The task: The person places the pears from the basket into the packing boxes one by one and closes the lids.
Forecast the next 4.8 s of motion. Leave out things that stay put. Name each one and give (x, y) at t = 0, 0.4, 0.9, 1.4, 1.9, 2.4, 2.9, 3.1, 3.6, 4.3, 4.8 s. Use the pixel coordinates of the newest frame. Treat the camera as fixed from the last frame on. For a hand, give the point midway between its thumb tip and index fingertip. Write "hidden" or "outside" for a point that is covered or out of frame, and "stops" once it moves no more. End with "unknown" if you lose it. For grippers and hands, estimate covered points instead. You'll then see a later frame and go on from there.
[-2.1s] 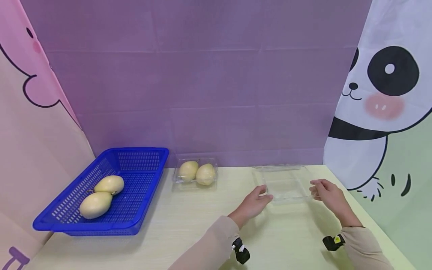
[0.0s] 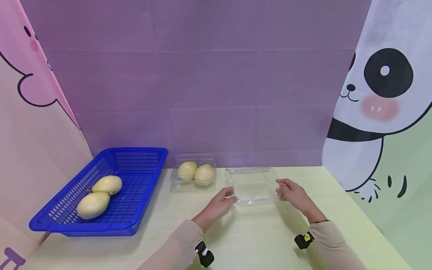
clear plastic clamshell box: (252, 186) (250, 186) (246, 189) stops
left hand: (229, 190) (227, 192) (223, 195) (222, 198) (220, 198) (220, 199) (220, 199) (220, 199) (219, 198) (211, 187) (202, 177)
right hand: (270, 181) (268, 183) (265, 187) stops

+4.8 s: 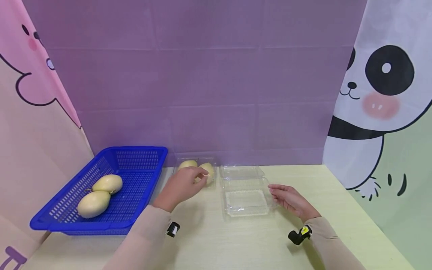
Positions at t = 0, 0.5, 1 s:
left hand: (202, 175) (188, 167) unknown

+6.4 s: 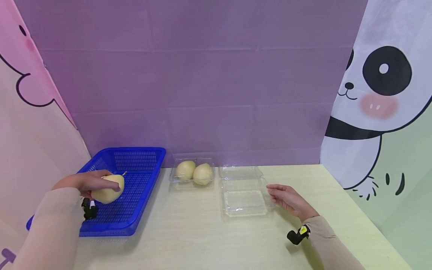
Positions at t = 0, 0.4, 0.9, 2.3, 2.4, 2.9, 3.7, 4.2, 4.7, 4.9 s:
pale yellow pear: (108, 189) (117, 177) (131, 171) (175, 172) (179, 172) (192, 175) (223, 185) (236, 184) (247, 184) (250, 185)
left hand: (113, 181) (121, 170) (135, 165) (176, 167) (179, 167) (193, 171) (222, 179) (234, 177) (244, 177) (246, 177)

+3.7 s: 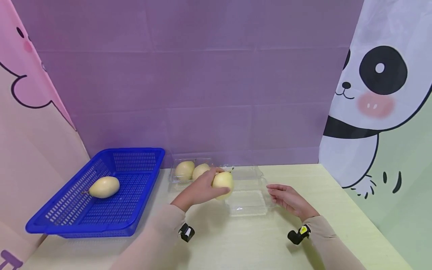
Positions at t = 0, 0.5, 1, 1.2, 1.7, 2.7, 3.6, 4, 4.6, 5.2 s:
pale yellow pear: (222, 185) (235, 184) (246, 183) (249, 184) (253, 186) (257, 195) stops
left hand: (221, 179) (233, 177) (242, 176) (245, 177) (249, 180) (253, 188) (251, 188) (250, 188) (252, 188) (244, 183)

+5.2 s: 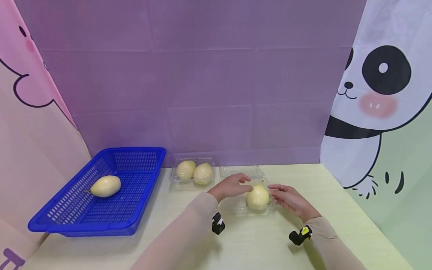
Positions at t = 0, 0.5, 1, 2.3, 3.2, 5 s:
left hand: (245, 183) (231, 179) (220, 175) (176, 149) (138, 150) (109, 179)

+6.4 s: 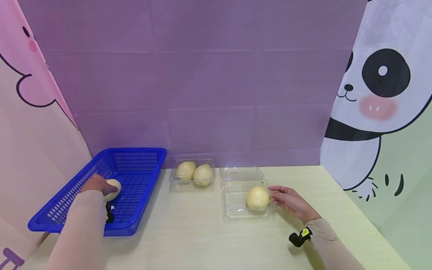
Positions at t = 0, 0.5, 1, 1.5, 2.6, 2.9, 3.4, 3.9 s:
pale yellow pear: (109, 190) (111, 192) (109, 193) (111, 191) (111, 178) (113, 175) (118, 169) (127, 161)
left hand: (106, 185) (108, 185) (110, 188) (111, 186) (111, 170) (114, 168) (119, 162) (126, 153)

